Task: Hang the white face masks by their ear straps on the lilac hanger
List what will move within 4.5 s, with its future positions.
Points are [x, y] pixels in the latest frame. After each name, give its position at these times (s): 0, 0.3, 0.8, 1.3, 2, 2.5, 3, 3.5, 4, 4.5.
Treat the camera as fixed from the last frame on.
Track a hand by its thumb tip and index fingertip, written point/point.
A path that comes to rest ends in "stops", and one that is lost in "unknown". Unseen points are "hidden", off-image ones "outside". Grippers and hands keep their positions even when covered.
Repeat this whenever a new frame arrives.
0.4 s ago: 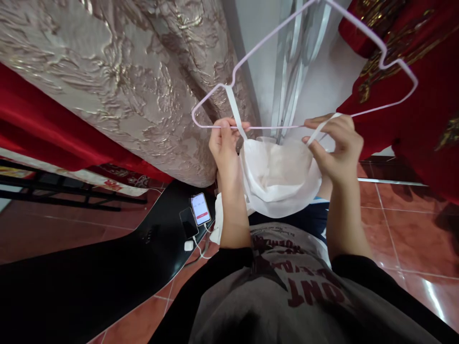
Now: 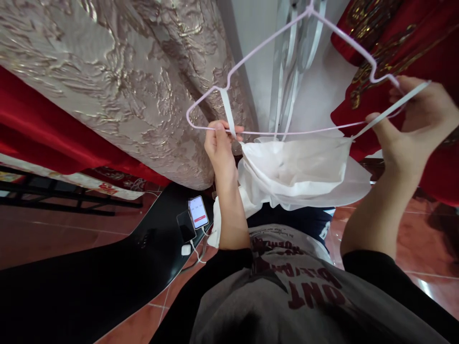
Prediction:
lilac clothes hanger: [301, 81] [300, 80] [305, 79] [300, 80] [287, 82] [289, 80] [287, 80] [289, 81] [299, 82] [304, 76]
white fabric mask with straps: [298, 172] [277, 177] [273, 172] [270, 173] [274, 178] [293, 170] [272, 176] [259, 173] [273, 177] [278, 175]
left hand: [214, 116]/[227, 129] [213, 116]/[226, 130] [233, 131]/[242, 138] [182, 106]/[181, 91] [212, 119]/[223, 129] [213, 120]/[225, 128] [215, 121]/[226, 126] [192, 110]/[189, 96] [194, 101]/[192, 96] [223, 120]/[221, 118]
right hand: [367, 119]/[399, 79] [355, 102]/[372, 72] [285, 141]/[279, 131] [289, 144]/[282, 134] [333, 125]/[335, 120] [426, 100]/[454, 78] [295, 137]/[292, 127] [301, 138]/[297, 132] [297, 143]/[294, 135] [308, 139]/[306, 123]

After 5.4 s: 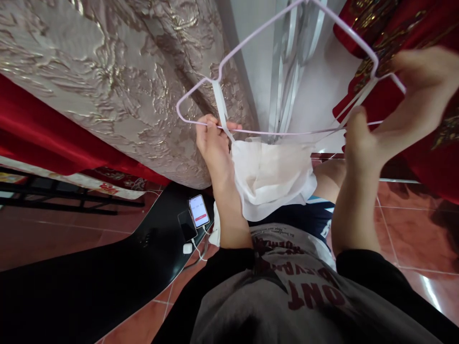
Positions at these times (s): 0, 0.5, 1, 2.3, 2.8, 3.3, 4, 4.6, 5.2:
lilac clothes hanger: [298, 76] [296, 77] [292, 76] [299, 73] [288, 76] [295, 76] [291, 73] [293, 77] [300, 75]
white fabric mask with straps: [273, 176] [271, 175] [261, 172] [291, 179] [256, 172] [271, 173] [282, 173] [273, 177] [276, 178]
left hand: [208, 115]/[213, 125] [227, 125]/[236, 142] [173, 113]/[172, 103] [224, 113]/[239, 127] [175, 127]/[172, 116] [207, 81]/[213, 81] [222, 113]/[229, 119] [224, 115]/[229, 124] [233, 119]/[240, 131]
right hand: [351, 107]/[363, 75] [289, 137]/[281, 132] [287, 142]/[278, 131] [349, 119]/[350, 107] [300, 133]/[300, 131] [297, 138]/[299, 133] [354, 132]/[384, 106] [358, 103]/[377, 70] [297, 141]/[292, 132]

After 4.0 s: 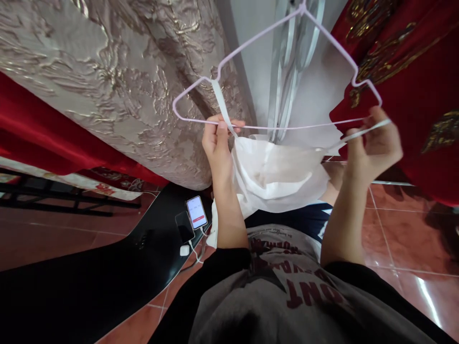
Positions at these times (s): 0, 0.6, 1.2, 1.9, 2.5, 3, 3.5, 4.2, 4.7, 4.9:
lilac clothes hanger: [288, 78] [291, 82] [297, 80] [280, 78] [293, 81] [294, 81] [297, 81] stops
white fabric mask with straps: [280, 174] [271, 178] [274, 179] [266, 175] [277, 172] [276, 183] [255, 175] [272, 176] [294, 174] [276, 179]
left hand: [222, 115]/[228, 121] [223, 117]/[228, 126] [232, 121]/[239, 133] [222, 118]/[231, 120] [228, 117]/[235, 127] [235, 119]/[242, 128] [186, 113]/[183, 105] [205, 116]/[217, 123] [200, 117]/[216, 129] [201, 117]/[217, 129]
right hand: [349, 135]/[377, 111] [351, 108]/[368, 78] [295, 143]/[289, 134] [283, 150]/[277, 135] [397, 87]/[395, 70] [295, 140]/[299, 124] [295, 143]/[295, 133] [290, 146]/[291, 134] [363, 115]/[392, 87] [337, 109]/[363, 79]

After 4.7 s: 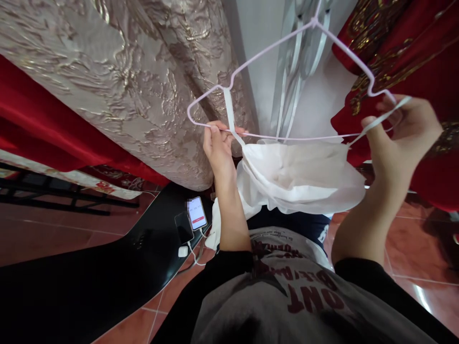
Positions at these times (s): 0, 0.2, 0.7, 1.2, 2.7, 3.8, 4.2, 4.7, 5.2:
lilac clothes hanger: [303, 88] [304, 90] [306, 87] [314, 89] [302, 88] [304, 90] [306, 88] [306, 88] [301, 89]
white fabric mask with straps: [298, 177] [280, 181] [276, 177] [278, 180] [283, 173] [263, 177] [264, 177] [273, 177] [271, 177]
left hand: [209, 119]/[223, 131] [209, 120]/[223, 131] [229, 126]/[237, 135] [232, 151]/[244, 145] [225, 124]/[226, 127] [216, 119]/[199, 100] [190, 133]/[174, 130] [239, 111]/[221, 69] [216, 120]/[226, 127]
right hand: [364, 122]/[392, 97] [341, 116]/[365, 89] [286, 147]/[281, 137] [295, 143]/[288, 139] [395, 96]/[416, 73] [296, 149]/[296, 140] [298, 148]/[297, 140] [295, 148]/[295, 139] [290, 147]/[288, 137]

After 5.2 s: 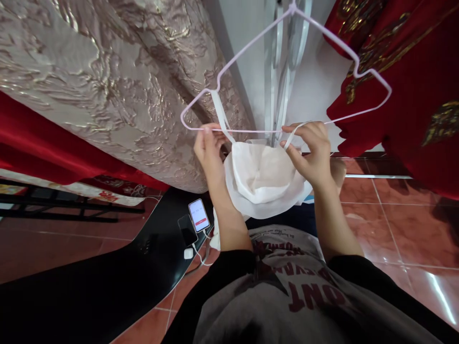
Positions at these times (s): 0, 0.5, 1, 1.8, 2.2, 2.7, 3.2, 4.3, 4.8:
lilac clothes hanger: [288, 80] [289, 78] [287, 79] [287, 80] [275, 80] [262, 78] [271, 75] [289, 80] [286, 80]
white fabric mask with straps: [265, 176] [290, 175] [268, 177] [268, 176] [260, 175] [271, 181] [274, 181] [258, 175] [264, 176]
left hand: [203, 121]/[215, 127] [206, 126]/[222, 133] [204, 125]/[219, 134] [183, 113]/[199, 96] [216, 126]/[221, 127] [219, 120]/[226, 126] [221, 122]/[226, 125] [176, 134]/[163, 134] [219, 105]/[202, 81]
right hand: [282, 144]/[280, 133] [411, 95]/[406, 85] [352, 91]/[362, 78] [282, 140]/[276, 132] [275, 147]/[268, 133] [322, 117]/[332, 104] [342, 98]/[340, 82] [299, 129]/[300, 134] [290, 138]/[293, 136]

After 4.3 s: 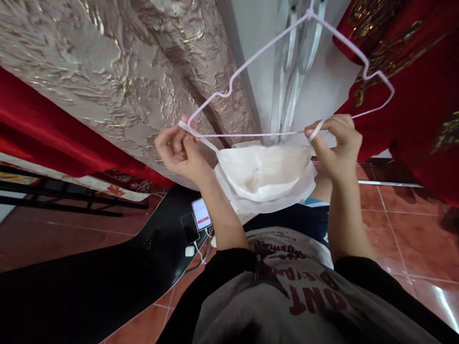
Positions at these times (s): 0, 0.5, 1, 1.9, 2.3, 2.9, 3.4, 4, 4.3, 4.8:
lilac clothes hanger: [298, 84] [295, 84] [296, 84] [299, 83] [294, 82] [296, 86] [290, 82] [295, 84] [290, 84] [289, 82]
white fabric mask with straps: [264, 176] [270, 177] [271, 177] [290, 177] [275, 177] [271, 175] [275, 178] [282, 174] [285, 177] [278, 181]
left hand: [186, 133]/[174, 133] [230, 106]/[215, 83] [226, 105]/[212, 75] [223, 121]/[229, 127] [232, 126]/[237, 129] [169, 98]/[187, 92] [217, 116]/[229, 129] stops
right hand: [307, 132]/[307, 137] [297, 140]/[300, 138] [296, 141]/[298, 139] [359, 99]/[375, 82] [288, 140]/[283, 129] [286, 146]/[280, 135] [306, 140]/[313, 121] [385, 93]/[394, 74] [386, 86]/[387, 79] [336, 106]/[348, 114]

